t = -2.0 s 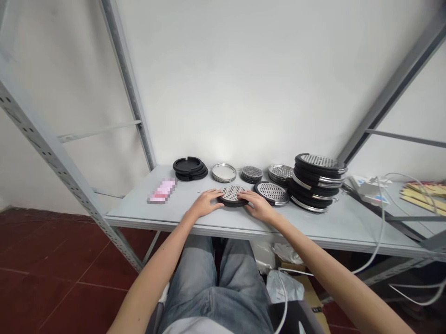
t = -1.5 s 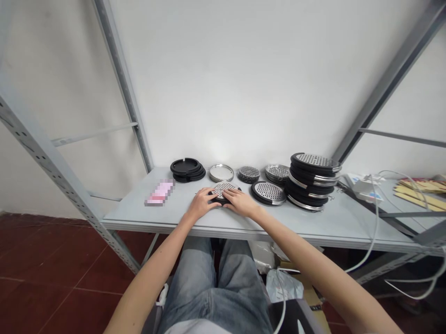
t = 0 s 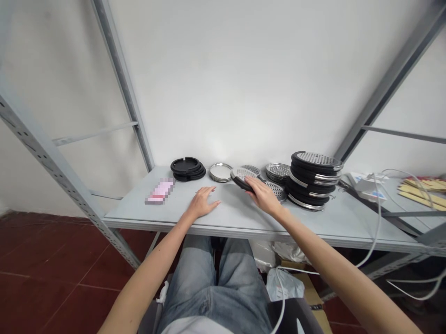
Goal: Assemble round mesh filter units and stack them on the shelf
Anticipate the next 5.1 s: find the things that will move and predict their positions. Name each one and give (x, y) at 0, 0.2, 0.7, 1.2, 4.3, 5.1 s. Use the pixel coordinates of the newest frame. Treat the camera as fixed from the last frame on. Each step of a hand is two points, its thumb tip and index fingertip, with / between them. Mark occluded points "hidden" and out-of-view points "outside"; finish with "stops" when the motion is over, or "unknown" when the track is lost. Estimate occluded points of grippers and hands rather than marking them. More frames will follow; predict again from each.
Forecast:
black-rimmed mesh filter unit: (245, 179) (262, 174) (265, 180) (264, 186) stops
left hand: (219, 202)/(217, 187) (218, 200)/(217, 190) (217, 199)/(216, 196) (217, 198)/(216, 199) (287, 215)/(282, 213) (220, 178)/(221, 179)
right hand: (247, 192)/(243, 180) (259, 182)/(258, 170) (261, 185)/(259, 174) (263, 196)/(259, 186) (272, 199)/(271, 189) (272, 197)/(270, 189)

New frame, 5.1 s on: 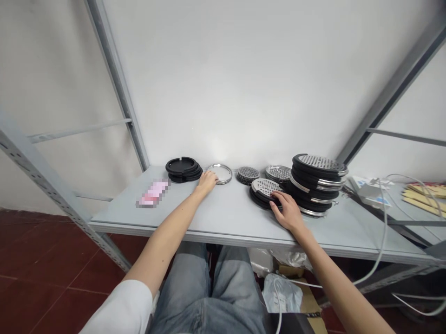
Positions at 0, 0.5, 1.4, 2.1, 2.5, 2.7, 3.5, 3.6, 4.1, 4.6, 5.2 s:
shallow round steel dish: (220, 173) (220, 173) (219, 173) (220, 173) (221, 172) (223, 175) (218, 195) stops
left hand: (217, 180)/(218, 181) (216, 180)/(217, 180) (216, 179)/(218, 181) (217, 179)/(217, 183) (218, 177)/(219, 180) (216, 181)/(218, 184) (208, 205)/(212, 196) (209, 208)/(212, 194) (214, 201)/(217, 189) (215, 199)/(212, 188) (215, 198)/(212, 196)
right hand: (272, 202)/(270, 193) (273, 201)/(270, 193) (245, 202)/(240, 192) (227, 194)/(229, 189) (229, 193)/(230, 188) (233, 187)/(236, 181) (230, 194)/(228, 189) (229, 194)/(227, 189) (232, 194)/(230, 189) (233, 194)/(230, 189) (234, 187)/(233, 179)

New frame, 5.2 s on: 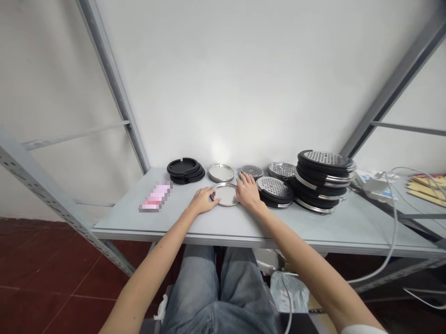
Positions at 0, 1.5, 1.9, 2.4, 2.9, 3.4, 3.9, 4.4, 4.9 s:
perforated steel mesh disc: (250, 171) (250, 161) (226, 170) (225, 193) (224, 194) (226, 195) stops
left hand: (220, 199)/(216, 197) (217, 199)/(216, 197) (216, 192)/(217, 192) (213, 189)/(215, 185) (215, 191)/(216, 187) (217, 199)/(217, 191) (217, 199)/(217, 195) stops
right hand: (238, 187)/(237, 179) (252, 171)/(247, 162) (242, 177)/(230, 167) (238, 205)/(228, 197) (236, 195)/(231, 190) (237, 193)/(234, 192) (237, 193)/(235, 194) stops

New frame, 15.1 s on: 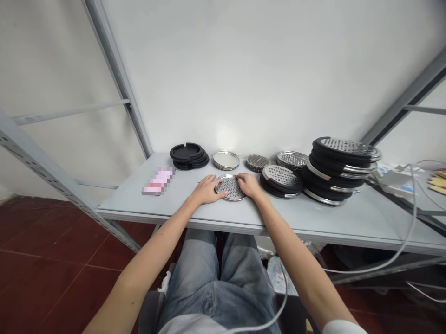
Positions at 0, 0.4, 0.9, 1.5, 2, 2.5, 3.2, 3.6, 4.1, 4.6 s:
left hand: (227, 193)/(223, 181) (228, 203)/(223, 181) stops

